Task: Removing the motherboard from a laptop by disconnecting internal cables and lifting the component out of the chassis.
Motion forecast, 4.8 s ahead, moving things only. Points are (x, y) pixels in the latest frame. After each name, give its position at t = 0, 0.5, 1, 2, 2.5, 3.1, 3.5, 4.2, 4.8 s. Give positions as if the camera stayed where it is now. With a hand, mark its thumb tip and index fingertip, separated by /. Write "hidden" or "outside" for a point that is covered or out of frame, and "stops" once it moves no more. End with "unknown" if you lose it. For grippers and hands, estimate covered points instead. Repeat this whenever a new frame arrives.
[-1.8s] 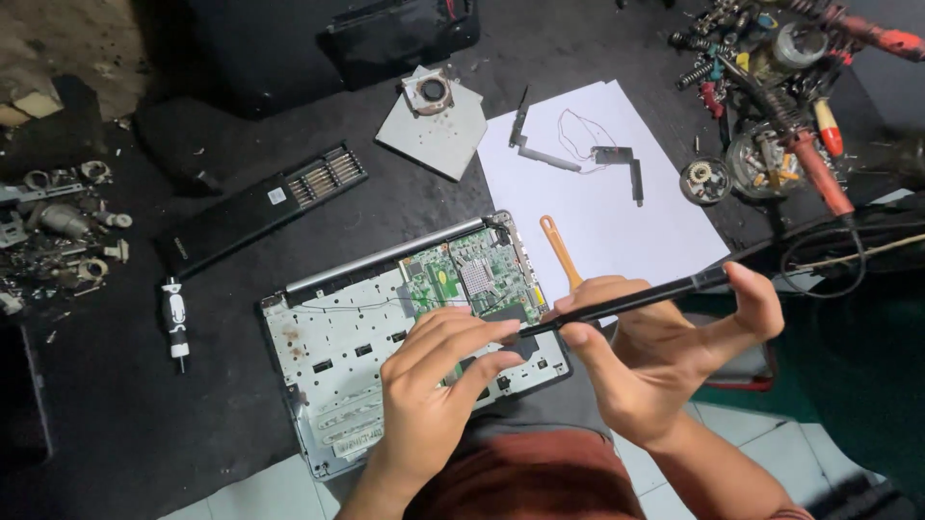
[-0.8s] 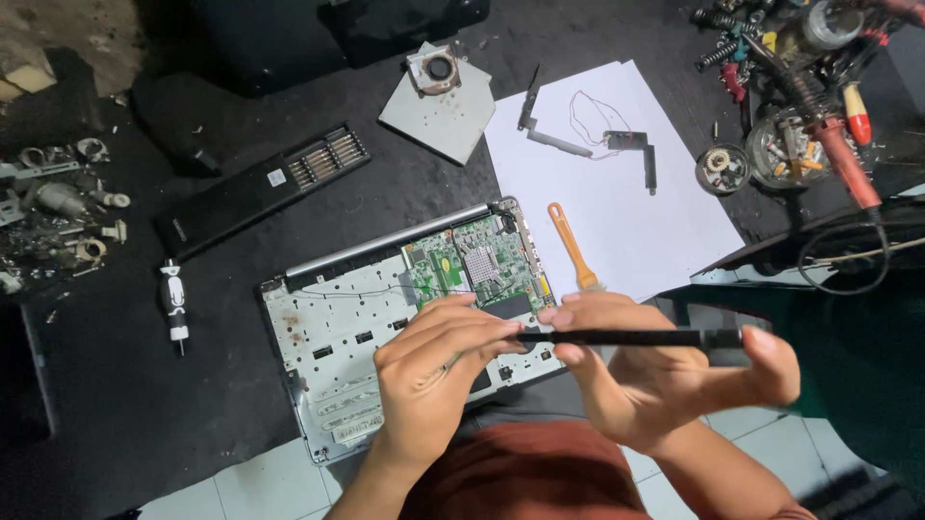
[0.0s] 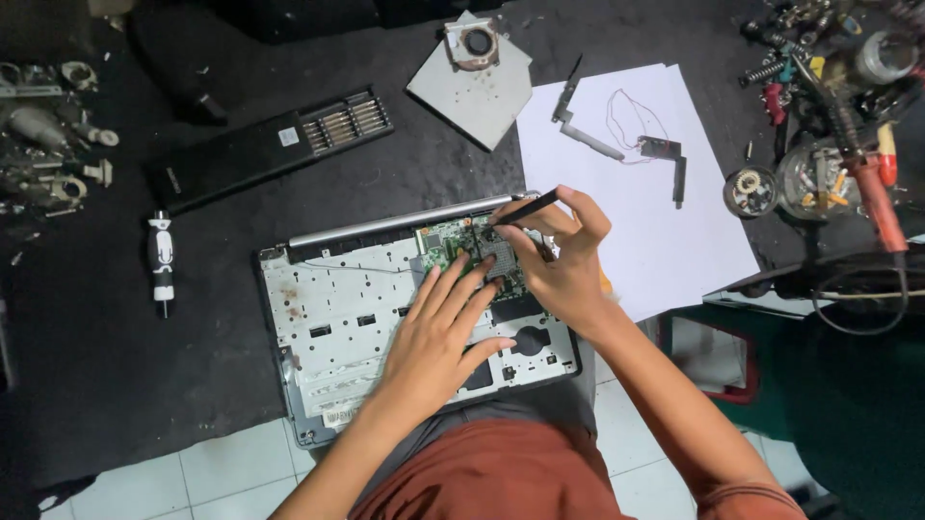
black precision screwdriver: (526, 209) (501, 226) (494, 230) (497, 223) (499, 227) (493, 227) (489, 223) (565, 176) (573, 212)
left hand: (512, 341)/(499, 281) (513, 340)/(499, 282) (508, 339)/(497, 282) (509, 338)/(502, 279) (509, 335)/(504, 278) (507, 332)/(503, 276) (508, 332)/(503, 276) (507, 338)/(504, 285) (480, 252)/(484, 239)
right hand: (505, 228)/(556, 186) (479, 248)/(516, 206) (492, 241)/(501, 196) (490, 237)/(509, 185) (497, 236)/(505, 193) (489, 239)/(501, 203) (491, 236)/(489, 196) (541, 205)/(568, 136) (532, 250)/(535, 249)

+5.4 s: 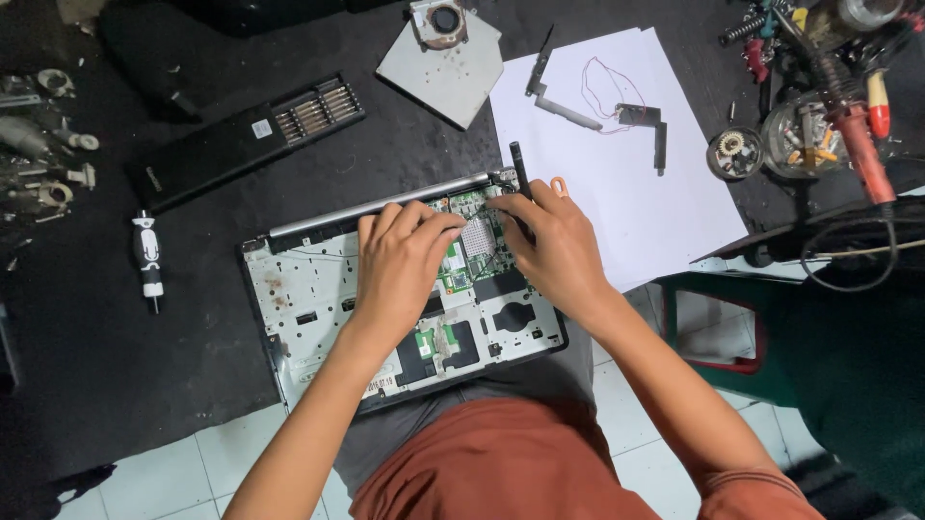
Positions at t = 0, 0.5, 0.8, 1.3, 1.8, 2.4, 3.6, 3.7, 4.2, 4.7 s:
black precision screwdriver: (522, 179) (534, 197) (505, 190) (512, 178) (519, 175) (526, 169) (525, 185) (527, 187) (533, 210) (598, 229)
thin black cable: (461, 243) (480, 233) (464, 236) (464, 222) (470, 215) (479, 210) (489, 228) (490, 230) (489, 248) (496, 246)
left hand: (456, 233)/(461, 226) (468, 241)/(470, 237) (451, 248)/(461, 222) (450, 234)/(448, 231) (453, 234)/(449, 231) (451, 231)/(457, 230) (466, 248)/(469, 228) (465, 255)/(470, 228) (470, 261)/(477, 218) (494, 240)/(490, 219)
right hand: (508, 218)/(491, 207) (507, 241)/(488, 225) (473, 241)/(460, 231) (479, 225)/(468, 208) (482, 217)/(474, 202) (495, 218)/(494, 203) (498, 240)/(495, 225) (498, 240)/(495, 226) (502, 256)/(503, 243) (564, 255)/(571, 249)

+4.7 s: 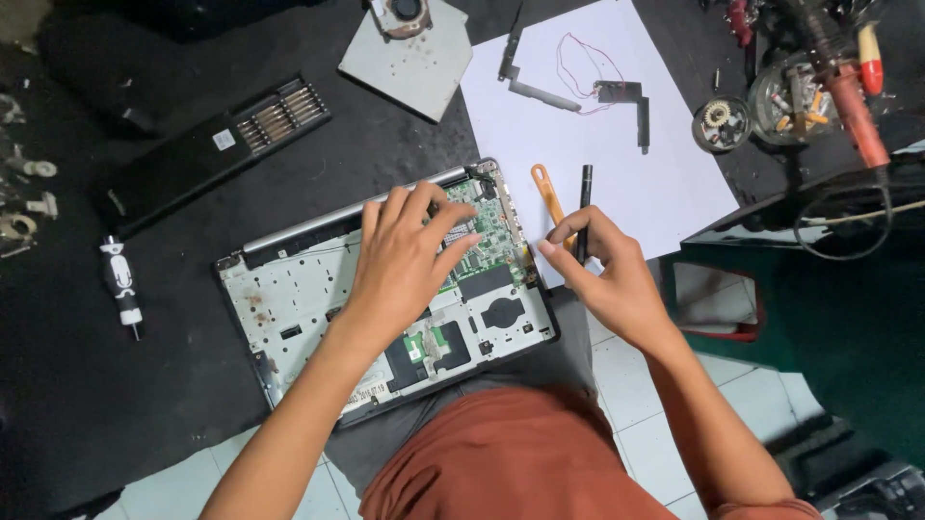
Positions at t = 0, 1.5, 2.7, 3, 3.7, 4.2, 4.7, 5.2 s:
black precision screwdriver: (584, 214) (493, 206) (600, 193) (571, 179) (567, 194) stops
laptop cooling fan: (402, 13) (402, 13) (402, 13) (402, 13) (401, 5) outside (508, 296) (499, 312)
thin black cable: (477, 243) (468, 244) (448, 250) stops
left hand: (474, 238)/(469, 216) (483, 297)/(473, 260) unknown
right hand: (547, 247)/(555, 240) (515, 246)/(494, 240) (589, 203)/(579, 154) (576, 190)/(571, 141) (396, 22)/outside outside (515, 277)/(517, 277) (499, 300)/(501, 285)

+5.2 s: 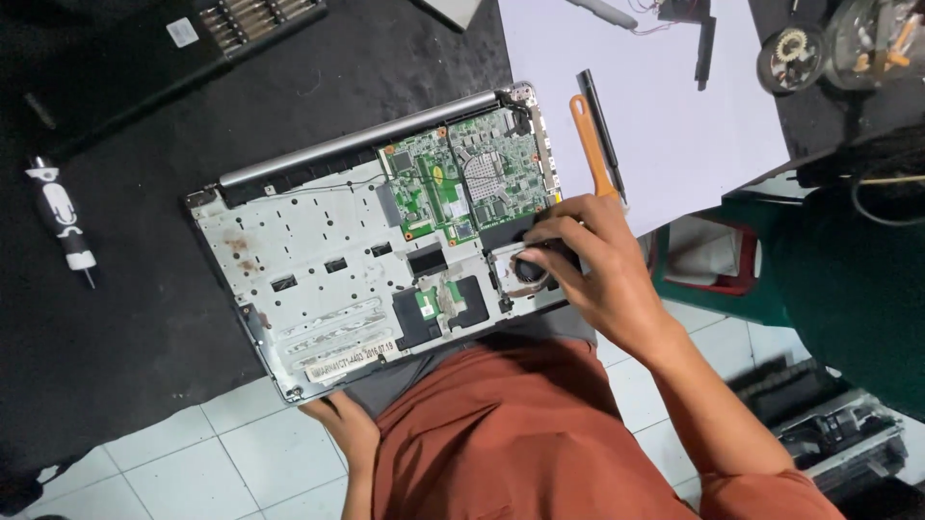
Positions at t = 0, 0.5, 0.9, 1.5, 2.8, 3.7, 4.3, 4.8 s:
left hand: (326, 390)/(288, 376) (325, 387)/(288, 375) (326, 387)/(290, 374) (324, 383)/(288, 375) (553, 253)/(553, 229) (548, 251)/(546, 233) (546, 254)/(545, 236) (549, 270)/(538, 229)
right hand: (524, 255)/(529, 238) (524, 258)/(527, 241) (525, 256)/(530, 240) (543, 256)/(541, 236) (578, 235)/(573, 225) (565, 231)/(560, 223) (565, 230)/(556, 224) (567, 256)/(558, 224)

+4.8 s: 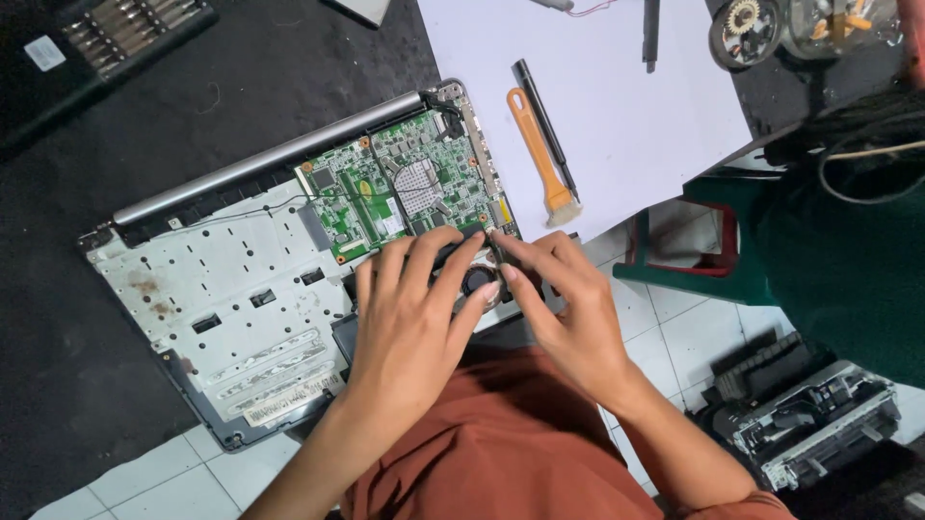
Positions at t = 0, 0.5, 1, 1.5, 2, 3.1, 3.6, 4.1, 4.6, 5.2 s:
left hand: (490, 287)/(475, 242) (495, 294)/(485, 244) (502, 297)/(487, 243) (500, 299)/(483, 243) (506, 299)/(488, 244) (489, 298)/(488, 247) stops

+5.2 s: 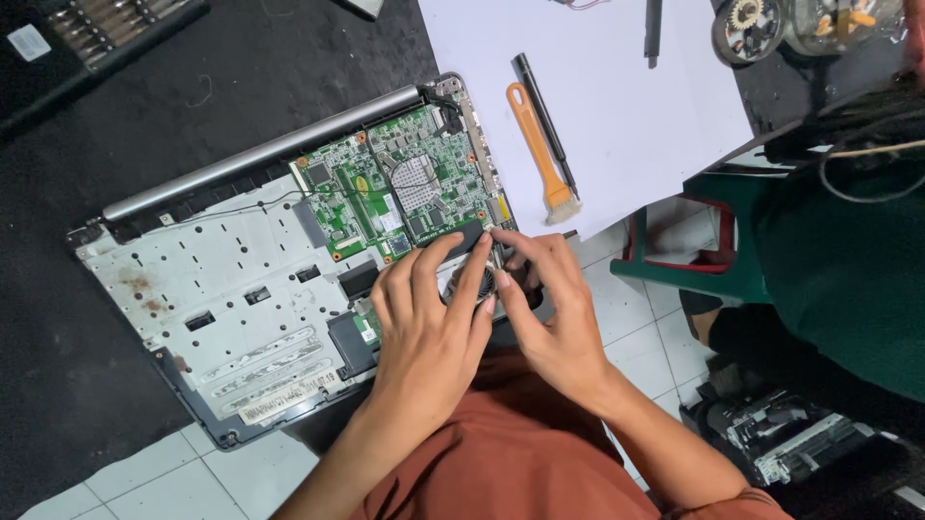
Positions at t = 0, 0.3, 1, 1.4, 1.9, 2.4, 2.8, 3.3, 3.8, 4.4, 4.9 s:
right hand: (501, 274)/(493, 226) (502, 271)/(494, 225) (498, 277)/(492, 226) (501, 280)/(495, 227) (498, 281)/(489, 228) (503, 285)/(488, 233) (510, 286)/(498, 231) (511, 244)/(499, 228) (507, 244)/(497, 233) (520, 252)/(498, 234) (494, 238)/(494, 234)

